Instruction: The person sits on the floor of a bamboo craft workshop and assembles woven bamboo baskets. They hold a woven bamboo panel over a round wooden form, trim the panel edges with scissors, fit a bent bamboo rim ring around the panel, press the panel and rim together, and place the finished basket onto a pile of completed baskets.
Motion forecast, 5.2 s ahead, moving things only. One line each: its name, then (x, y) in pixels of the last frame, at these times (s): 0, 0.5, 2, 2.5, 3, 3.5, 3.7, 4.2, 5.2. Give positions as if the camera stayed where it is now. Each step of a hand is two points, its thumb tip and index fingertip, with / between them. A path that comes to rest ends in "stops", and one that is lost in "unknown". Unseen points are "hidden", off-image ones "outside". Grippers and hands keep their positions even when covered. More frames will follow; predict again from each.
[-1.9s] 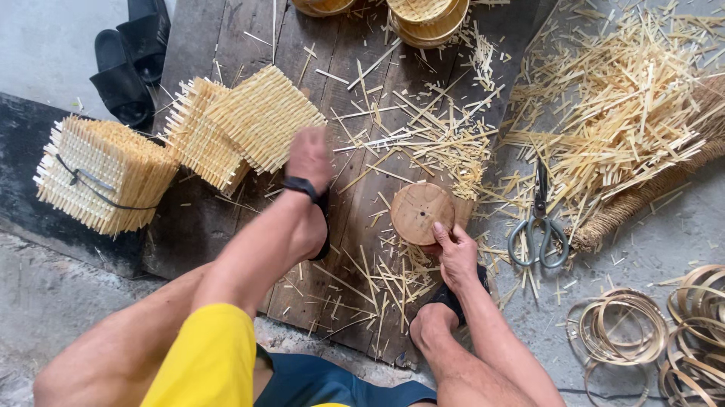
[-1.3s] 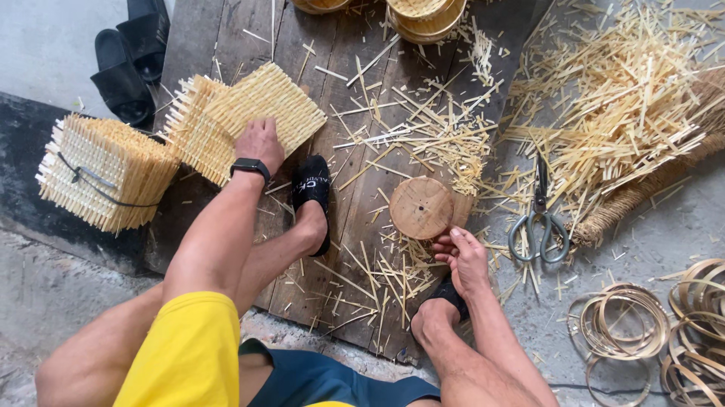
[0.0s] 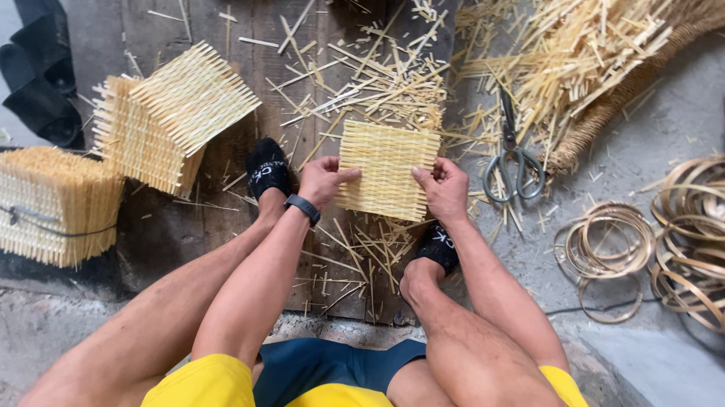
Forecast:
bamboo rim ring: hidden hidden (439, 242) (441, 197) (418, 192) (398, 168) (403, 159) (394, 164) (395, 164)
left hand: (357, 170)/(350, 163) (318, 160)/(303, 147) (406, 129)/(415, 189) (404, 127)/(409, 150) (411, 132)/(396, 152) (375, 117)/(380, 130) (370, 146)/(366, 134) (359, 154)/(355, 149) (363, 153)/(359, 145)
right hand: (415, 169)/(420, 161) (537, 203)/(558, 199) (430, 191)/(425, 180) (507, 148)/(479, 173) (462, 140)/(463, 178) (447, 159)/(443, 161) (442, 162)/(449, 153) (428, 163)/(431, 156) (426, 159)/(430, 156)

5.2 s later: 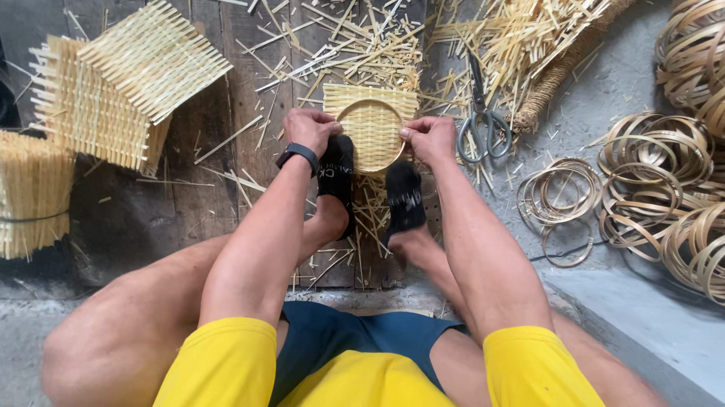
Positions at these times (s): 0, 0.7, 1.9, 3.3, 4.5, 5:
woven bamboo panel: (369, 131) (381, 125) (377, 131) (384, 99) (402, 92) (399, 92)
large metal scissors: (481, 115) (481, 115) (481, 115) (443, 162) (440, 138) (443, 131)
left hand: (337, 127)/(332, 119) (381, 106)/(380, 103) (374, 111)/(374, 86) (397, 160)/(395, 121) (391, 164)/(407, 134) (391, 164)/(402, 134)
right hand: (399, 129)/(403, 126) (369, 172)/(363, 189) (538, 89)/(539, 93) (431, 186)/(450, 178) (437, 165)/(463, 154) (436, 164)/(462, 145)

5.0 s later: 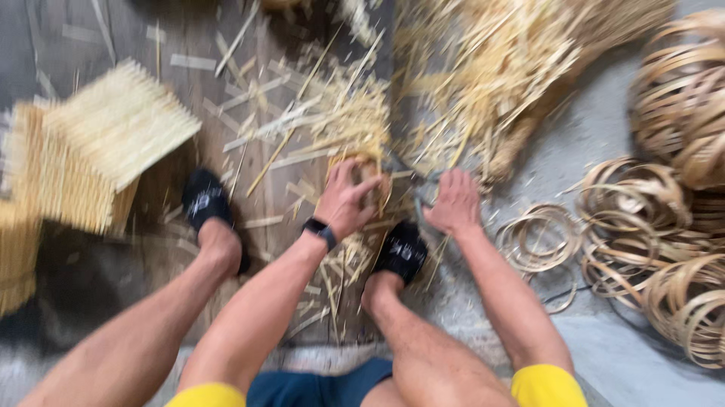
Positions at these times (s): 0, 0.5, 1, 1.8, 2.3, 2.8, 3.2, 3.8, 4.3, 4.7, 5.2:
large metal scissors: (417, 181) (412, 188) (415, 192) (412, 180) (419, 181) (411, 180) (409, 179) (414, 183) (416, 183) (408, 181) (445, 170)
left hand: (370, 207)/(380, 178) (353, 204)/(369, 185) (357, 200)/(347, 158) (352, 202)/(362, 162) (352, 203)/(365, 165) (368, 200)/(364, 173) (366, 204)/(370, 183) (365, 207)/(365, 175) (360, 207)/(374, 181) (357, 211)/(377, 194) (355, 156)/(347, 144)
right hand: (419, 203)/(444, 184) (426, 196)/(431, 186) (426, 192)/(432, 184) (430, 189)/(434, 183) (421, 199)/(440, 184) (438, 190)/(443, 186) (435, 188)/(440, 185) (438, 190)/(442, 192) (436, 190)/(444, 191) (427, 190)/(435, 185) (436, 196)/(461, 175)

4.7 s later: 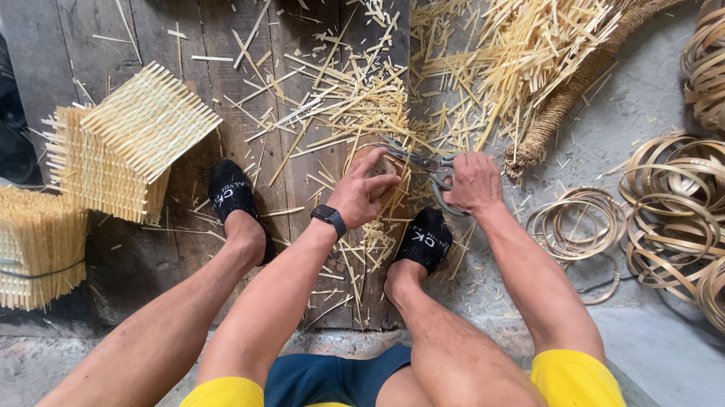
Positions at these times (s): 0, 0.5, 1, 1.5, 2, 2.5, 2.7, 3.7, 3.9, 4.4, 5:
round wooden form with handle: (376, 175) (373, 181) (375, 196) (378, 186) (375, 183) (373, 189) (375, 184) (422, 192) (423, 198) (386, 177) (376, 176)
woven bamboo panel: hidden hidden hidden hidden hidden hidden (362, 183) (268, 90) outside stops
woven bamboo panel: (152, 121) (152, 121) (152, 121) (152, 121) (152, 121) (152, 121) (152, 121) (152, 121) (152, 121) (152, 121) (177, 92)
bamboo rim ring: hidden (377, 178) (381, 190) (379, 188) (374, 191) (373, 197) (369, 180) (268, 90) outside stops
large metal scissors: (431, 167) (470, 154) (474, 162) stops
left hand: (379, 200)/(398, 182) (375, 144)/(367, 132) (384, 167)/(381, 161) (356, 163)/(358, 166) (353, 188)/(358, 191) (351, 200)/(353, 193) (354, 194)/(354, 179) (216, 62)/(244, 68) (171, 12)/(218, 33) (374, 163)/(363, 152) (188, 104)/(190, 96)
right hand: (452, 177)/(460, 171) (462, 182)/(488, 159) (401, 193)/(403, 190) (402, 196)/(400, 196) (398, 194)/(403, 199) (393, 205)/(397, 208) (408, 191)/(399, 200) (432, 201)/(425, 190) (431, 206)/(423, 197) (407, 179)/(397, 180) (409, 186)/(406, 185)

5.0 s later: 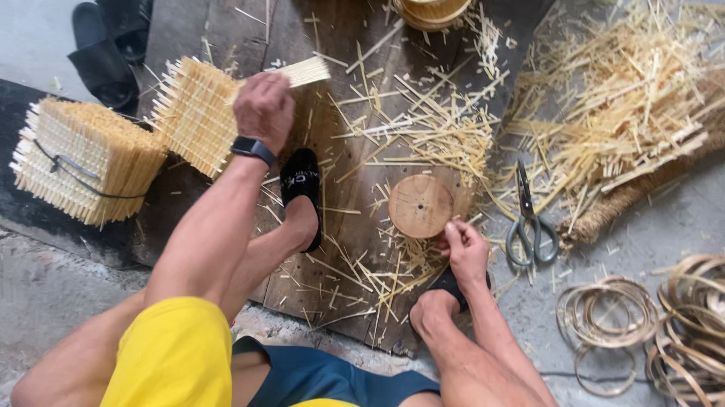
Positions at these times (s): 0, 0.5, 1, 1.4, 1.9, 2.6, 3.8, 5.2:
woven bamboo panel: (292, 77) (421, 204) (407, 201) (397, 180) (445, 188) (445, 188) (445, 188) (415, 175)
bamboo rim ring: hidden hidden hidden hidden (598, 308) (399, 251) (437, 226) (413, 176)
left hand: (284, 89)/(288, 83) (401, 223)/(394, 196) (356, 191)/(352, 185) (339, 169)/(333, 162) (350, 154)/(333, 126) (404, 138)/(394, 198) (440, 172)/(415, 182) (385, 165)/(381, 157)
right hand: (450, 225)/(445, 223) (443, 220)/(447, 216) (433, 220)/(438, 215) (578, 296)/(587, 300) (584, 287)/(586, 292) (388, 198)/(412, 200) (473, 183)/(487, 218) (447, 177)/(452, 172)

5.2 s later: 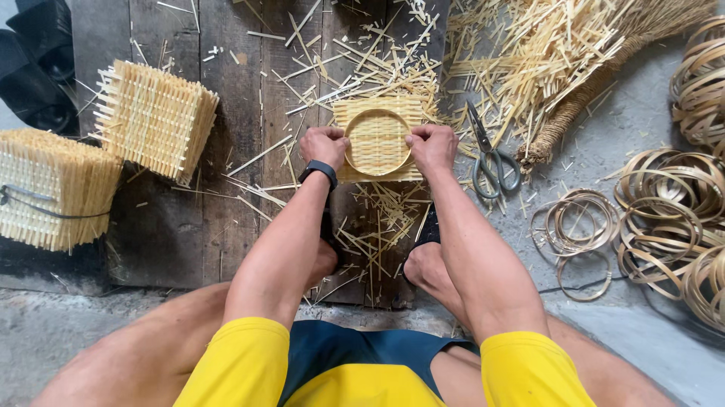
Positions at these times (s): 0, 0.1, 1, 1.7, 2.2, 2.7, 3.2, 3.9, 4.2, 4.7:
woven bamboo panel: (377, 138) (379, 138) (384, 139) (393, 141) (384, 149) (380, 156) (386, 138) (363, 137) (370, 134) (366, 141)
bamboo rim ring: (377, 142) (380, 142) (386, 149) (389, 152) (384, 159) (378, 158) (387, 139) hidden hidden hidden
large metal scissors: (489, 156) (489, 156) (489, 156) (489, 156) (489, 156) (489, 156) (489, 156) (476, 158) (466, 189) (444, 175)
left hand: (348, 138)/(342, 131) (350, 138)/(343, 131) (358, 135)/(352, 132) (388, 112)/(386, 115) (384, 116)/(374, 112) (355, 139)/(355, 141) (378, 127)/(370, 104) (385, 163)/(374, 125) (389, 169)/(387, 130) (393, 170)/(390, 131)
right hand: (409, 136)/(412, 130) (410, 135)/(414, 129) (414, 135)/(419, 142) (405, 155)/(407, 172) (402, 126)/(413, 137) (360, 119)/(375, 128) (538, 121)/(548, 118) (470, 192)/(484, 177) (450, 205)/(462, 206) (429, 195)/(440, 210)

